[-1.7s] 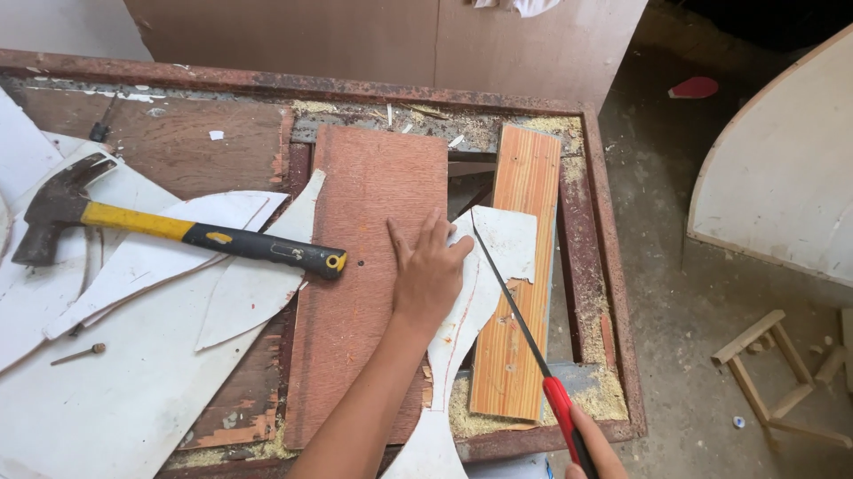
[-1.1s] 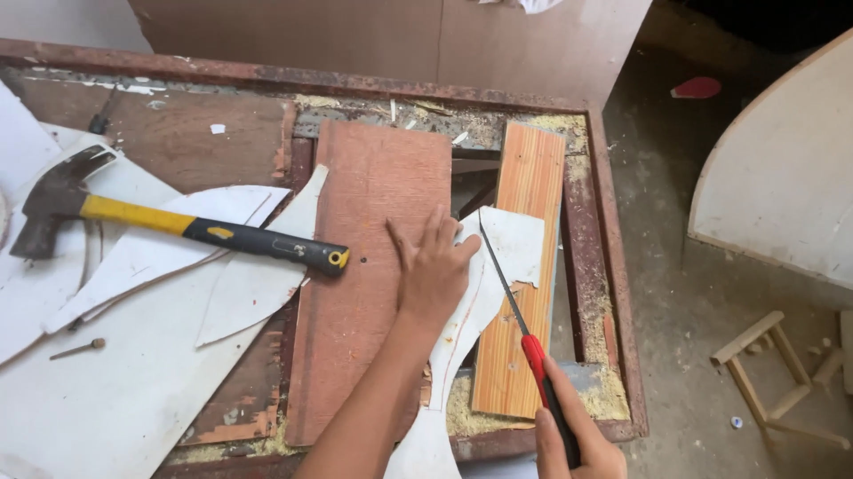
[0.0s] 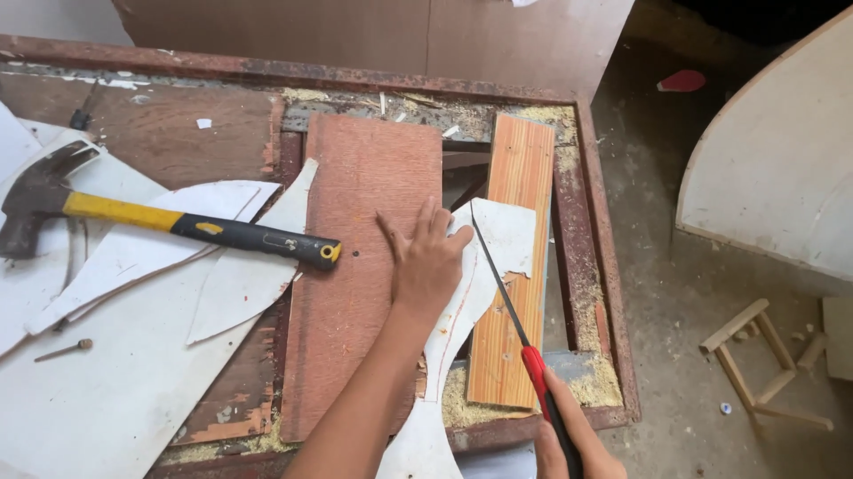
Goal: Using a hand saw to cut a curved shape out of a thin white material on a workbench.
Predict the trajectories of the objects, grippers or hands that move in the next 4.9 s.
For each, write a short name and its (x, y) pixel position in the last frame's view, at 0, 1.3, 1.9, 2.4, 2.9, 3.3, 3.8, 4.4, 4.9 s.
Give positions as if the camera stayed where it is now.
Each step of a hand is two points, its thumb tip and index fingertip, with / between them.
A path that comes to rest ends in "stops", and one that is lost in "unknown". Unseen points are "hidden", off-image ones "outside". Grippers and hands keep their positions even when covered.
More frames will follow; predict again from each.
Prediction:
hand saw with red and black handle: (530, 357) hidden hidden (528, 325) (502, 267) (525, 298) (504, 266) (521, 308) (490, 239)
left hand: (450, 241)/(467, 243) (473, 258)/(465, 239) (476, 258)/(467, 236) (477, 255)/(469, 234) stops

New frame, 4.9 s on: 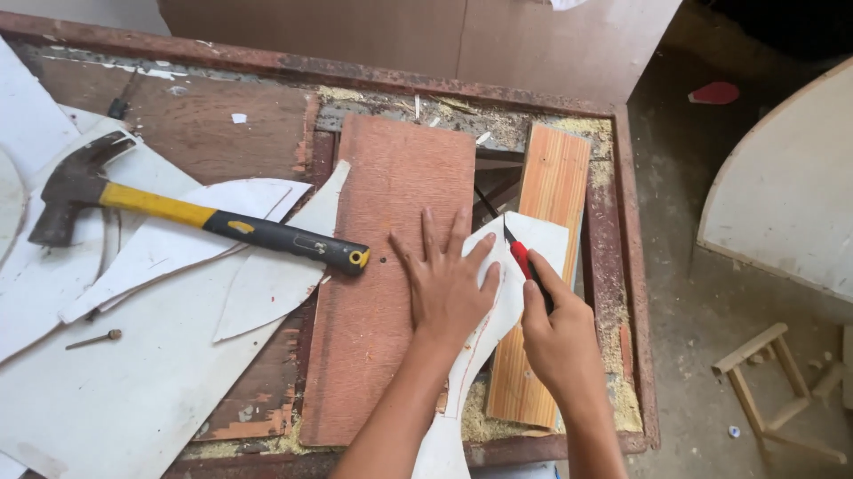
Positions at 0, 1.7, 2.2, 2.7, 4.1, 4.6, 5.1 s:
hand saw with red and black handle: (517, 249) hidden hidden hidden (553, 362) (553, 377) (554, 391)

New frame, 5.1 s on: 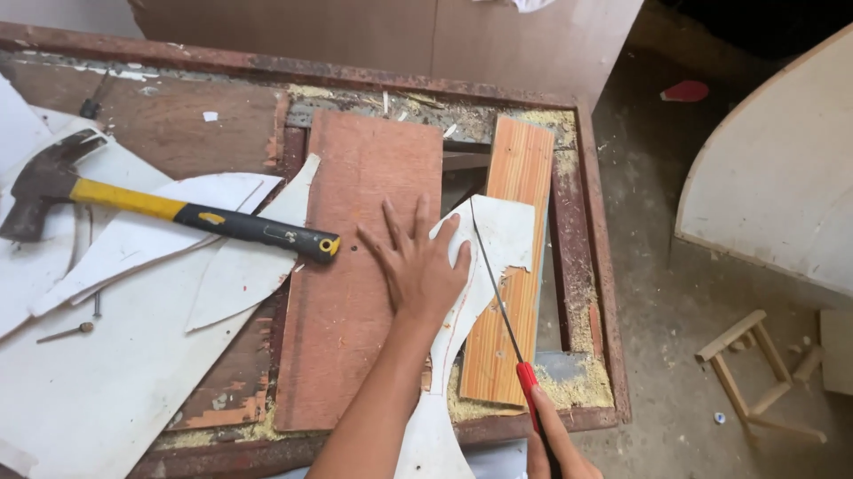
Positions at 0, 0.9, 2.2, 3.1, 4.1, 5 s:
hand saw with red and black handle: (525, 373) (530, 382) hidden (534, 334) (520, 321) (465, 224)
left hand: (470, 247)/(456, 218) (458, 248)/(453, 204) (461, 244)/(456, 203) (469, 245)/(467, 205) (459, 241)/(458, 200) (455, 241)/(457, 202)

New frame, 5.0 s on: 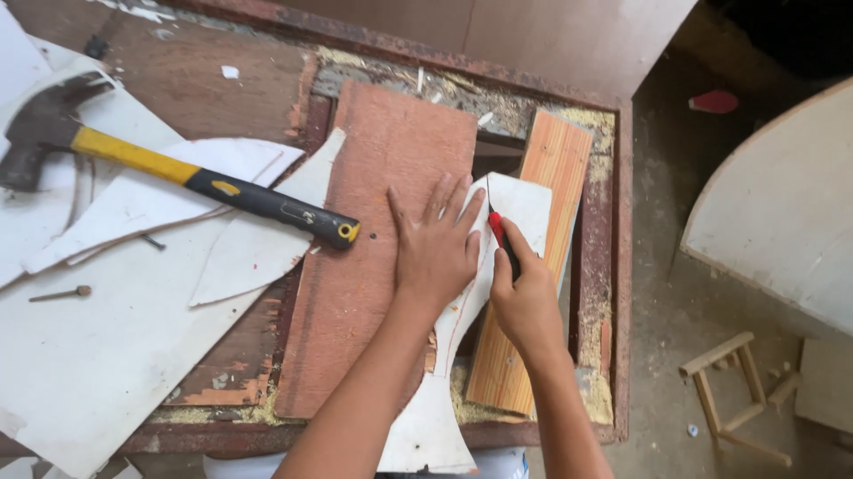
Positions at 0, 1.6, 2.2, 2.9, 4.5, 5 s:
hand saw with red and black handle: (496, 221) (567, 381) (560, 364) (527, 294) (513, 225) (591, 329)
left hand: (478, 234)/(484, 194) (489, 238)/(490, 194) (490, 236)/(491, 193) (490, 236)/(491, 193) (489, 236)/(485, 191) (495, 242)/(487, 192)
right hand: (498, 249)/(501, 214) (584, 441)/(576, 392) (574, 426)/(574, 377) (526, 352)/(532, 303) (520, 263)/(521, 231) (596, 395)/(602, 346)

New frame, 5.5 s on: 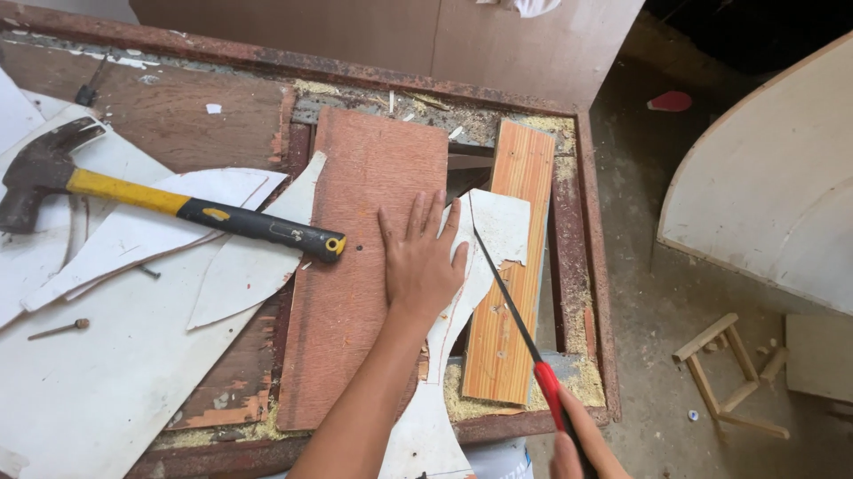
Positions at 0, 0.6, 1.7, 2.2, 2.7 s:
hand saw with red and black handle: (520, 282) (484, 253) (509, 272) (518, 306) (526, 338)

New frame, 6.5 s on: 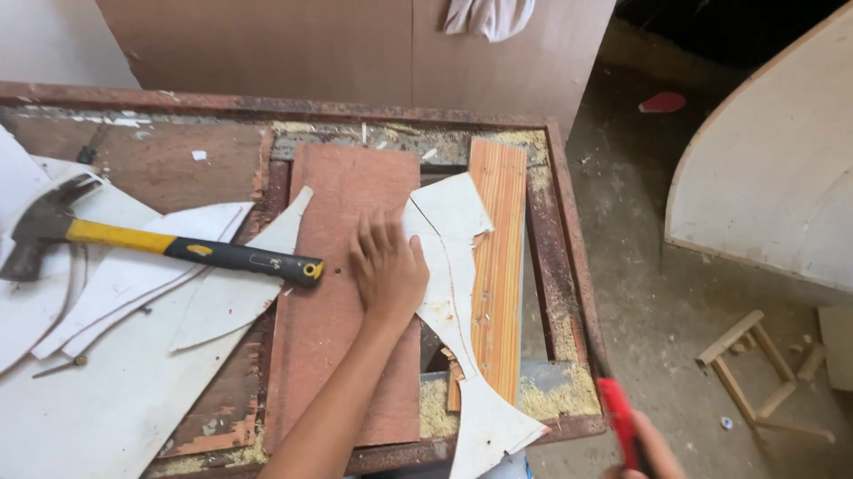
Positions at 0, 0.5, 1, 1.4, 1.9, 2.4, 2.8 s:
hand saw with red and black handle: hidden (526, 389) (533, 335) (542, 264) (523, 250) (502, 270) (492, 254)
left hand: (413, 238)/(398, 215) (421, 247)/(423, 207) stops

